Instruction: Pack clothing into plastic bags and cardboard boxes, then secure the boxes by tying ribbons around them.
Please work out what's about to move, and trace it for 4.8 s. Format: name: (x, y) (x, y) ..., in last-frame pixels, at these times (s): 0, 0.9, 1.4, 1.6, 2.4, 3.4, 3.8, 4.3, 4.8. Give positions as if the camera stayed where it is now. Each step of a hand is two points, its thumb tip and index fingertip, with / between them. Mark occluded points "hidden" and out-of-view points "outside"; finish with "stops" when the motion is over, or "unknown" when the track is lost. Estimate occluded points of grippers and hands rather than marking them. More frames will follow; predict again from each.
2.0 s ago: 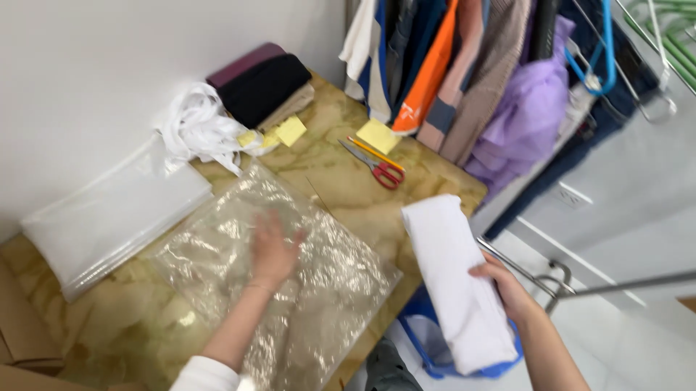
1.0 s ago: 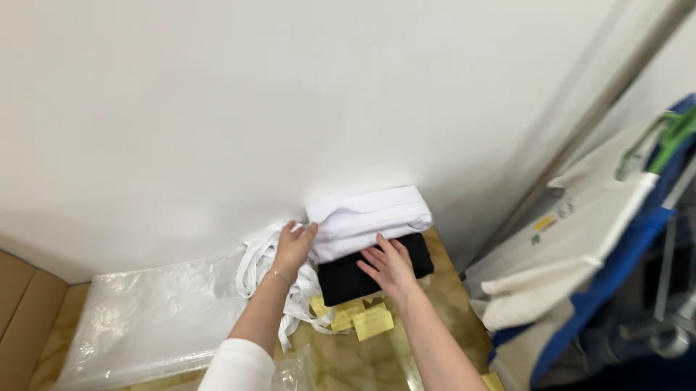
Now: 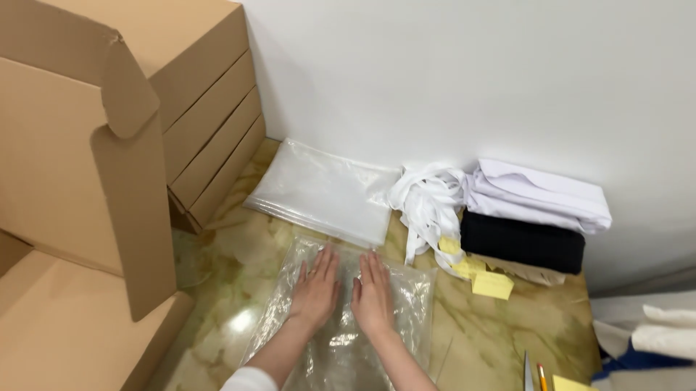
clear plastic bag: (343, 326) (348, 337) (336, 390) (336, 388) (328, 390) (313, 389) outside (321, 380) (323, 384)
left hand: (339, 280)/(336, 254) (307, 322)/(299, 289) outside outside outside outside (183, 389)/outside (260, 297)/(262, 299) outside/(218, 357)
right hand: (357, 280)/(362, 253) (409, 335)/(417, 312) outside outside outside outside outside (418, 377)/(417, 384) (415, 373)/(415, 379)

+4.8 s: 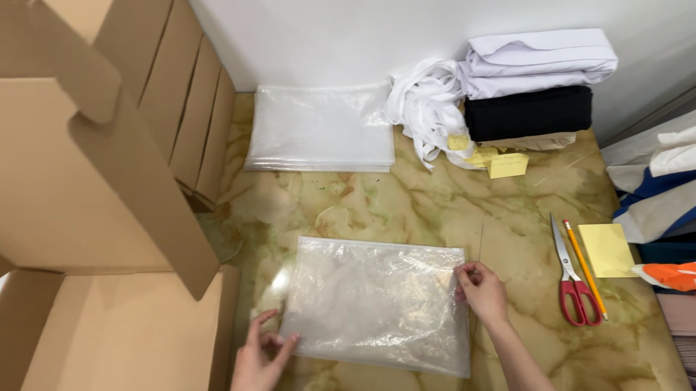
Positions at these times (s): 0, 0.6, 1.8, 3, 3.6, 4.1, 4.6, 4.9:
clear plastic bag: (378, 304) (377, 311) (330, 154) (317, 133) stops
plain cardboard box: (103, 272) (103, 272) (103, 272) (103, 272) (159, 256) (156, 259) (185, 348) (177, 364)
left hand: (296, 340)/(278, 313) (366, 340)/(356, 306) (245, 151)/(244, 156) (169, 290)/(179, 270) outside outside outside outside
right hand: (457, 269)/(459, 274) (380, 326)/(387, 293) (403, 154)/(406, 163) (293, 215)/(287, 210) (159, 259)/(228, 209) (207, 244)/(218, 240) outside/(258, 376) outside

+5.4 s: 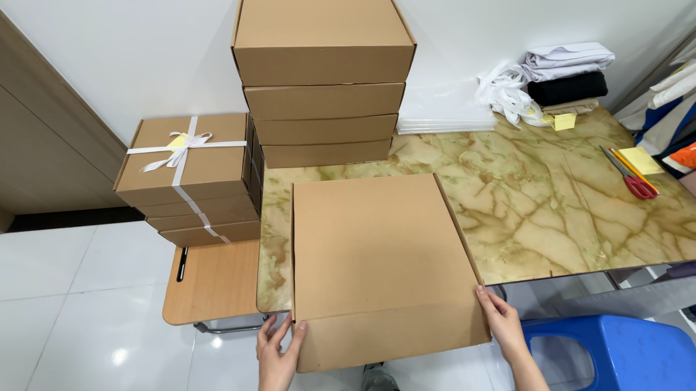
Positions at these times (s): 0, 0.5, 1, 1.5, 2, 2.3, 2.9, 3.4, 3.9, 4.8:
plain cardboard box: (381, 266) (396, 213) (379, 165) (375, 177) (397, 240) (378, 253) (380, 220) (353, 52) (344, 20) (362, 25)
left hand: (302, 326)/(291, 315) (260, 234)/(268, 217) (275, 161)/(259, 149) (270, 156)/(276, 147) (286, 265)/(265, 228) (277, 314)/(277, 299) (273, 299)/(270, 298) (243, 87)/(224, 95) (254, 52)/(233, 41) (144, 218)/(139, 231)
right hand: (478, 290)/(475, 290) (551, 199)/(530, 177) (491, 132)/(492, 119) (483, 130)/(473, 129) (526, 235)/(517, 223) (494, 291)/(475, 287) (481, 288)/(479, 280) (476, 71)/(465, 85) (427, 33)/(425, 40) (273, 209)/(283, 192)

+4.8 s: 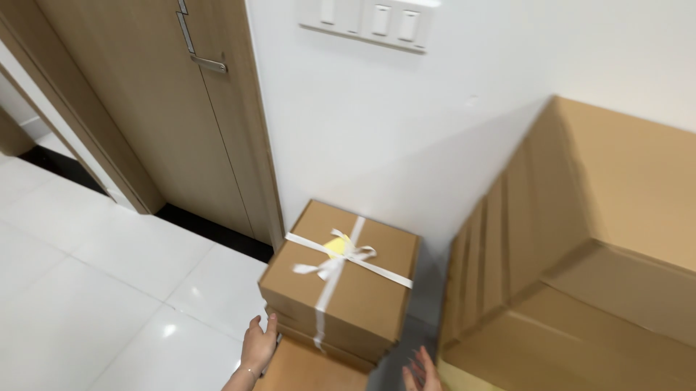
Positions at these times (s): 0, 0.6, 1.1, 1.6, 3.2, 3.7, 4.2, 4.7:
cardboard gift box: (341, 272) (340, 268) (321, 273) outside outside outside outside outside
yellow paper note: (337, 245) (337, 245) (309, 247) outside outside outside outside outside
white ribbon: (345, 256) (345, 256) (324, 262) outside outside outside outside outside
left hand: (271, 314)/(257, 317) (270, 272)/(267, 276) unknown
right hand: (405, 365)/(424, 344) (403, 317)/(406, 342) (410, 362)/(424, 364) outside outside outside outside outside

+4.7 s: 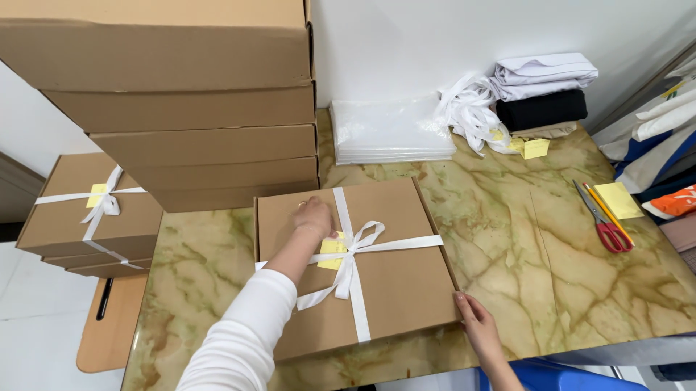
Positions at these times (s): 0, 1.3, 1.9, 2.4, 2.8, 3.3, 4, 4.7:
yellow paper note: (332, 251) (566, 195) (533, 149) stops
left hand: (336, 236)/(324, 221) (537, 210)/(526, 208) (458, 210)/(454, 208) (327, 249)/(329, 248) (321, 258)/(326, 251) (344, 261)/(335, 252) (346, 249)/(342, 247) (341, 251)/(336, 252)
right hand: (459, 296)/(454, 294) (582, 201)/(579, 202) (490, 176)/(485, 172) (370, 224)/(366, 226) (342, 195)/(342, 192) (387, 200)/(400, 172) (399, 207)/(422, 181) (383, 200)/(398, 184)

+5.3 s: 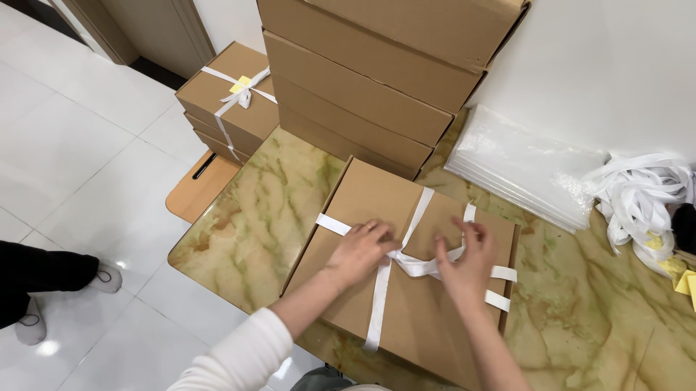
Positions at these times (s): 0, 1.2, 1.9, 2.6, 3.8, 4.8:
white ribbon: (400, 257) (376, 248) (378, 251) (402, 267) (537, 307) (558, 148)
left hand: (388, 261)/(395, 249) (345, 229)/(348, 217) (384, 283)/(359, 256) (192, 243)/(188, 241) (450, 205)/(456, 181) (551, 46)/(548, 82)
right hand: (439, 237)/(455, 220) (413, 253)/(421, 243) (397, 241)/(419, 245) (580, 204)/(599, 201) (453, 209)/(451, 228) (485, 190)/(409, 196)

